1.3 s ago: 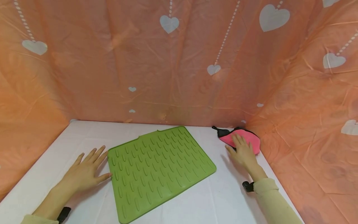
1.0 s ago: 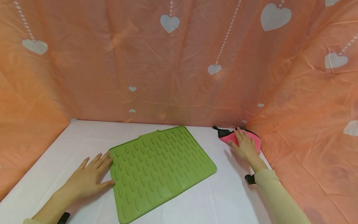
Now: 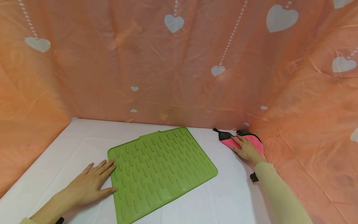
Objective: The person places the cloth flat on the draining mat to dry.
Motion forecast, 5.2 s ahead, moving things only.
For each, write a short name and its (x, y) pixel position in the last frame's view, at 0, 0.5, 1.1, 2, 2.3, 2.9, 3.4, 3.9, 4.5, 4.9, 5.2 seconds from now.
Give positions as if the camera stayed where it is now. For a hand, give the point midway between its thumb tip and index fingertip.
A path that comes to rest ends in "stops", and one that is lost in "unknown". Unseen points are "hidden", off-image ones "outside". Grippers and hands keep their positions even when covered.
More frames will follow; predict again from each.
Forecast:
pink cloth with black trim: (244, 142) (237, 142) (234, 144) (210, 134) (193, 135) (165, 153) (161, 167) (162, 168) (169, 168) stops
right hand: (230, 142) (228, 143) (229, 142) (210, 133) (193, 135) (164, 152) (153, 172) (153, 175) (170, 146) (169, 147) (167, 148)

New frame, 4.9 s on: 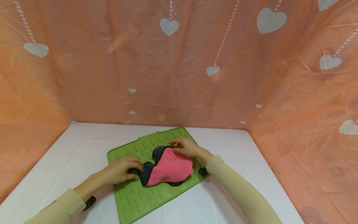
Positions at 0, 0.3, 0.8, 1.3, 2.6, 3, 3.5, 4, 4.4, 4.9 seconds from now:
pink cloth with black trim: (169, 167) (168, 167) (168, 167) (170, 166) (164, 149) stops
left hand: (138, 176) (139, 175) (140, 174) (140, 173) (124, 140) (125, 141) (126, 142) (137, 152) (150, 163) (154, 165)
right hand: (168, 147) (166, 148) (167, 148) (173, 143) (183, 127) (181, 129) (183, 131) (182, 150) (173, 169) (169, 180)

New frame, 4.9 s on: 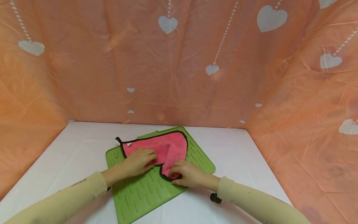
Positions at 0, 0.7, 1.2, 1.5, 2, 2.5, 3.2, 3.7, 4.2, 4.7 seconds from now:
pink cloth with black trim: (163, 151) (163, 150) (165, 148) (165, 145) (163, 143) (163, 142) (163, 142) (158, 143) stops
left hand: (153, 165) (153, 160) (149, 152) (144, 145) (141, 139) (147, 137) (149, 147) (147, 154) (146, 151) (142, 148)
right hand: (168, 180) (170, 172) (180, 158) (186, 148) (193, 142) (191, 143) (177, 137) (159, 140) (159, 141) (162, 141)

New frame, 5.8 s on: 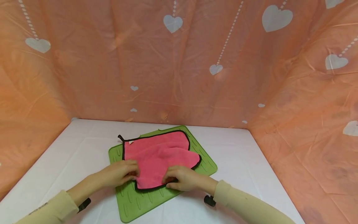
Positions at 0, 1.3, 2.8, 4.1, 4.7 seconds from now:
left hand: (135, 179) (141, 196) (141, 203) (128, 142) (127, 141)
right hand: (163, 185) (193, 155) (198, 162) (186, 140) (183, 139)

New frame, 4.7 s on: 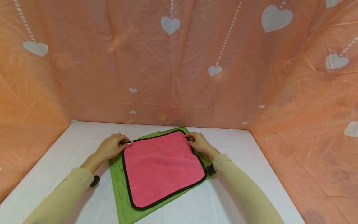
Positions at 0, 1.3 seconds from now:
left hand: (126, 143) (134, 159)
right hand: (183, 140) (181, 152)

